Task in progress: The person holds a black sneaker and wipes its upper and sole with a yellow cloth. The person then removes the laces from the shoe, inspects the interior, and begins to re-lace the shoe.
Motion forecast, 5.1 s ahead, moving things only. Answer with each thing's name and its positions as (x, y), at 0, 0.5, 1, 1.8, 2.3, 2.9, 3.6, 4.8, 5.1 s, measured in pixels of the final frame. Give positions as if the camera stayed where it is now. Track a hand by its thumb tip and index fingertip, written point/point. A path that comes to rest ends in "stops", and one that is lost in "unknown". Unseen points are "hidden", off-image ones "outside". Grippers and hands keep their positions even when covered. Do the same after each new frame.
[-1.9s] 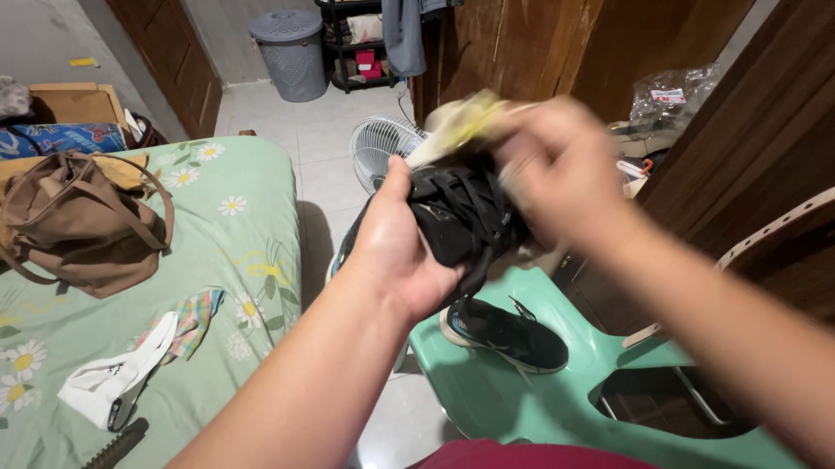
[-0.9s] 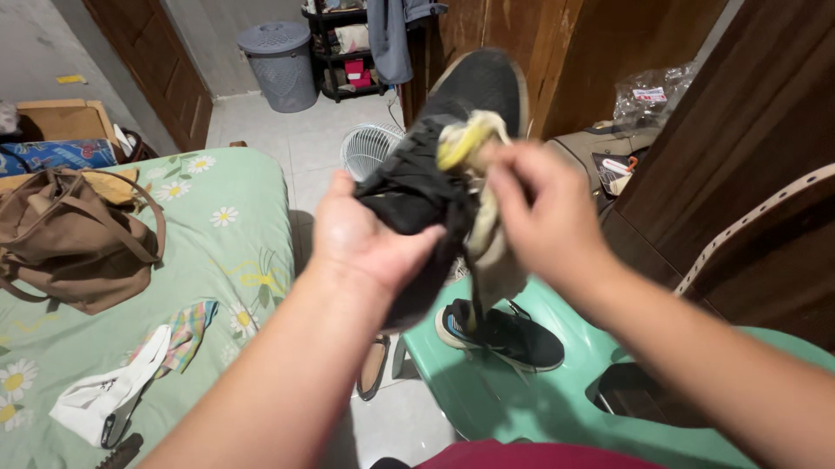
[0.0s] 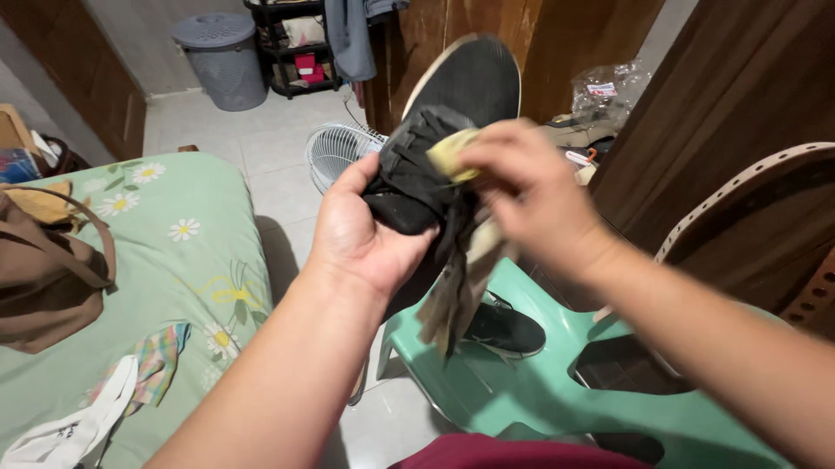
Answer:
black sneaker with white sole: (431, 163) (394, 155) (328, 137) (398, 183) (378, 193) (425, 184) (397, 210) (400, 208) (455, 208)
yellow cloth: (463, 176) (430, 215) (407, 243) (404, 77) (455, 131) (558, 203) (462, 164) (451, 173) (580, 200)
left hand: (375, 152)/(418, 138) (323, 170)/(378, 153) (320, 191)/(337, 155) (351, 130)/(416, 115) (477, 143)/(482, 211) (522, 190)/(503, 242) (503, 203)/(490, 239) (546, 200)/(527, 187) (504, 188)/(513, 217)
right hand: (492, 194)/(467, 166) (441, 224)/(426, 202) (432, 231)/(409, 209) (430, 126)/(447, 61) (525, 150)/(481, 129) (566, 141)/(527, 113) (516, 194)/(485, 170) (525, 196)/(479, 165) (602, 132)/(564, 97)

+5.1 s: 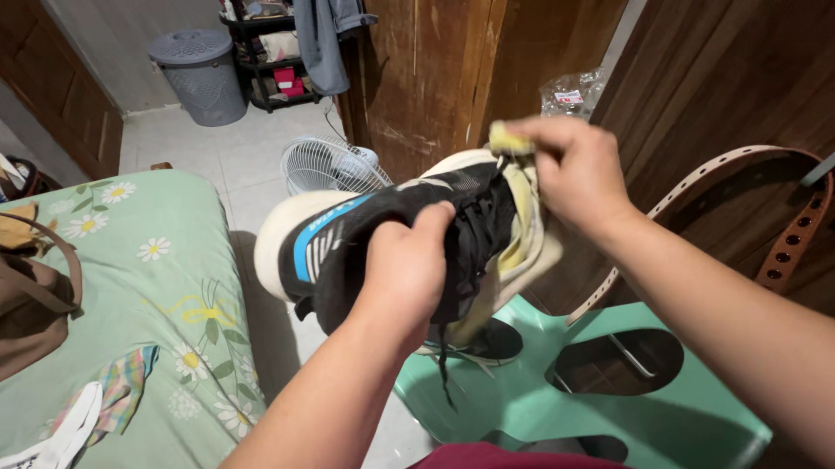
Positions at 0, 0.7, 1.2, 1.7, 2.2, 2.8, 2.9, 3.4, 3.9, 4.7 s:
black sneaker with white sole: (398, 221) (428, 228) (442, 199) (433, 164) (454, 248) (473, 238) (468, 244) (427, 254) (424, 235) (412, 196)
yellow cloth: (519, 208) (518, 151) (509, 224) (485, 244) (493, 210) (500, 148) (470, 158) (445, 213) (408, 158) (497, 246)
left hand: (443, 200)/(457, 228) (416, 179)/(444, 180) (383, 192)/(436, 176) (381, 169)/(426, 148) (467, 240)/(460, 226) (451, 197)/(473, 186) (443, 198)/(460, 191) (413, 189)/(435, 190) (393, 221)/(419, 198) (347, 214)/(365, 191)
right hand: (535, 142)/(497, 110) (535, 207)/(500, 175) (499, 252)/(489, 248) (457, 243)/(472, 204) (472, 187)/(471, 173) (498, 153)/(474, 131) (485, 180)/(463, 154) (483, 241)/(453, 215) (448, 205)/(435, 167) (516, 233)/(502, 212)

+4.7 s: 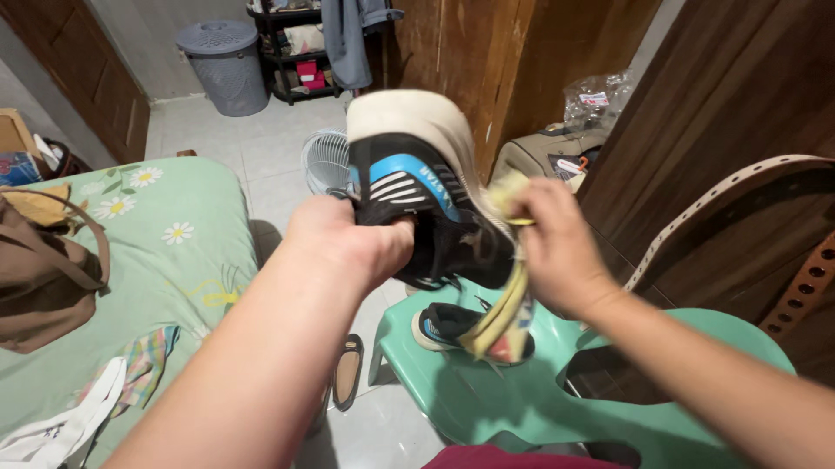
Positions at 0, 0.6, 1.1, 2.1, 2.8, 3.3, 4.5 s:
black sneaker with white sole: (428, 189) (436, 167) (437, 241) (421, 194) (422, 223) (408, 215) (441, 220)
yellow cloth: (511, 241) (562, 246) (555, 217) (529, 138) (479, 144) (475, 154) (522, 161)
left hand: (364, 204)/(382, 182) (337, 159)/(370, 132) (467, 189)/(485, 226) (405, 132)/(462, 146) (380, 164)/(448, 164) (353, 175)/(410, 170) (398, 185)/(459, 183)
right hand: (531, 229)/(518, 207) (531, 213)/(534, 191) (520, 220)/(512, 208) (552, 154)/(543, 132) (491, 153)/(483, 131) (448, 185)/(454, 151) (524, 172)/(501, 112)

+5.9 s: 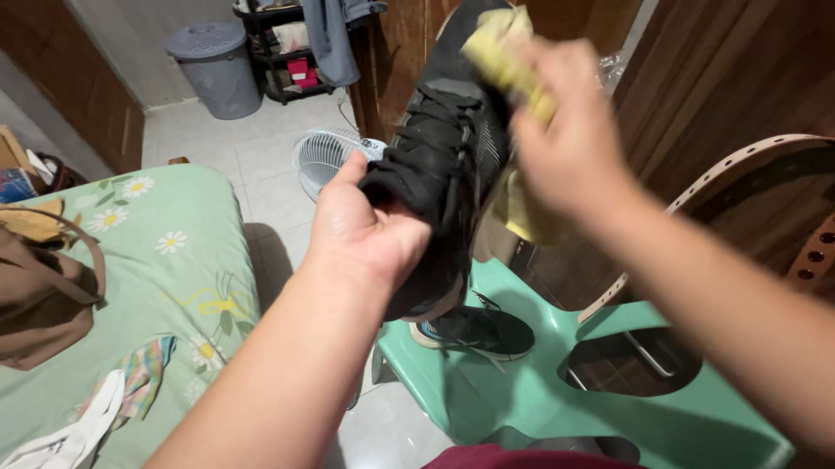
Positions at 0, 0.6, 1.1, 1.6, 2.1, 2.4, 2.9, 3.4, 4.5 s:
black sneaker with white sole: (441, 163) (411, 143) (383, 174) (406, 157) (384, 147) (380, 155) (421, 203) (421, 226) (379, 190)
yellow cloth: (511, 85) (417, 220) (473, 213) (503, 198) (459, 182) (504, 203) (504, 101) (433, 175) (515, 180)
left hand: (359, 149)/(409, 136) (318, 158)/(378, 151) (309, 190)/(356, 166) (356, 189)/(379, 158) (372, 192)/(399, 153) (356, 200)/(387, 160) (352, 158)/(383, 172) (398, 162)/(425, 176) (436, 193)/(432, 219)
right hand: (514, 108)/(499, 51) (453, 239)/(393, 229) (501, 211)/(464, 180) (508, 227)/(501, 186) (496, 236)/(489, 200) (505, 224)/(501, 180) (533, 138)/(505, 91) (491, 206)/(447, 169) (535, 175)/(504, 147)

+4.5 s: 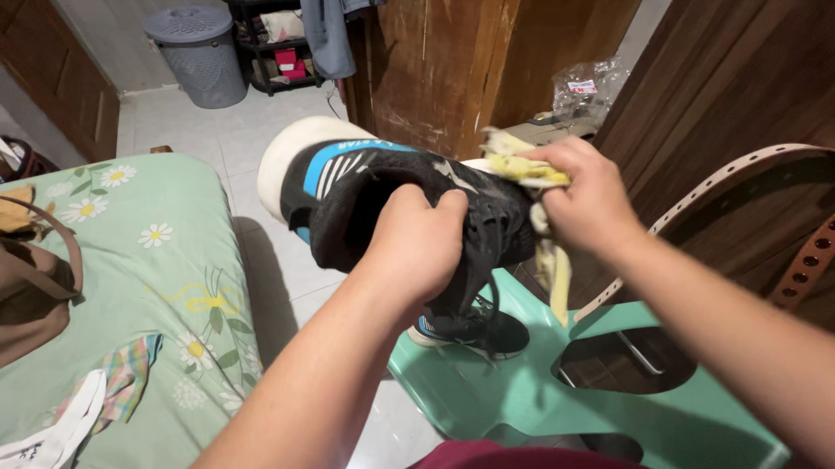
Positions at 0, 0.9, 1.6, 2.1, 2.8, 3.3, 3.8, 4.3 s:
black sneaker with white sole: (398, 189) (411, 186) (416, 165) (449, 177) (421, 203) (419, 219) (402, 205) (332, 189)
yellow cloth: (532, 182) (482, 158) (481, 128) (558, 193) (558, 143) (527, 111) (499, 89) (416, 205)
left hand: (458, 194)/(450, 219) (468, 186)/(470, 202) (483, 197)/(459, 211) (418, 149)/(435, 150) (431, 189)/(460, 176) (396, 193)/(432, 176) (366, 165)/(403, 135) (291, 159)/(320, 135)
right hand: (553, 179)/(522, 149) (528, 195)/(493, 162) (524, 165)/(471, 127) (564, 157)/(551, 150) (567, 99)/(538, 116) (543, 112)/(517, 71) (524, 135)/(480, 76) (463, 219)/(441, 191)

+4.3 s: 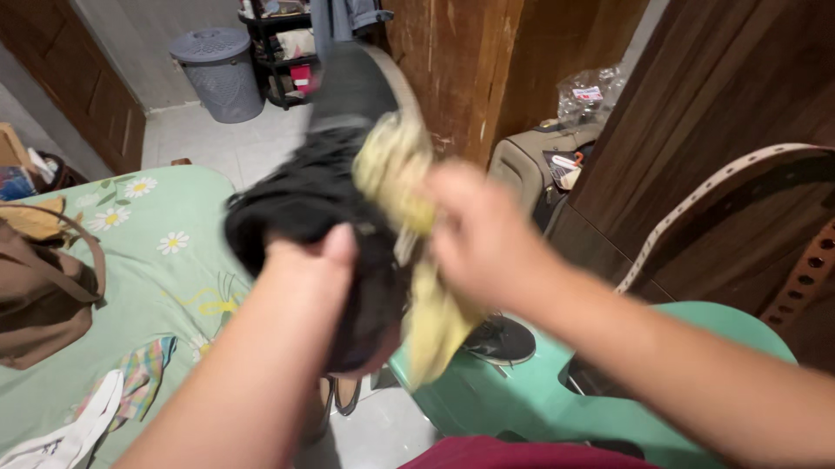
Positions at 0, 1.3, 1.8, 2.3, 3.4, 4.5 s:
black sneaker with white sole: (333, 195) (406, 205) (448, 215) (470, 224) (431, 217) (450, 202)
yellow cloth: (411, 208) (493, 307) (525, 190) (508, 143) (502, 186) (485, 287)
left hand: (292, 168)/(320, 144) (472, 266)/(441, 231) (430, 203)/(441, 165) (449, 181)/(464, 165) (374, 222)/(385, 202) (438, 184)/(439, 190)
right hand: (456, 221)/(434, 194) (455, 210)/(461, 220) (521, 177)/(514, 157) (509, 154)/(488, 123) (504, 208)/(491, 190) (476, 218)/(501, 202)

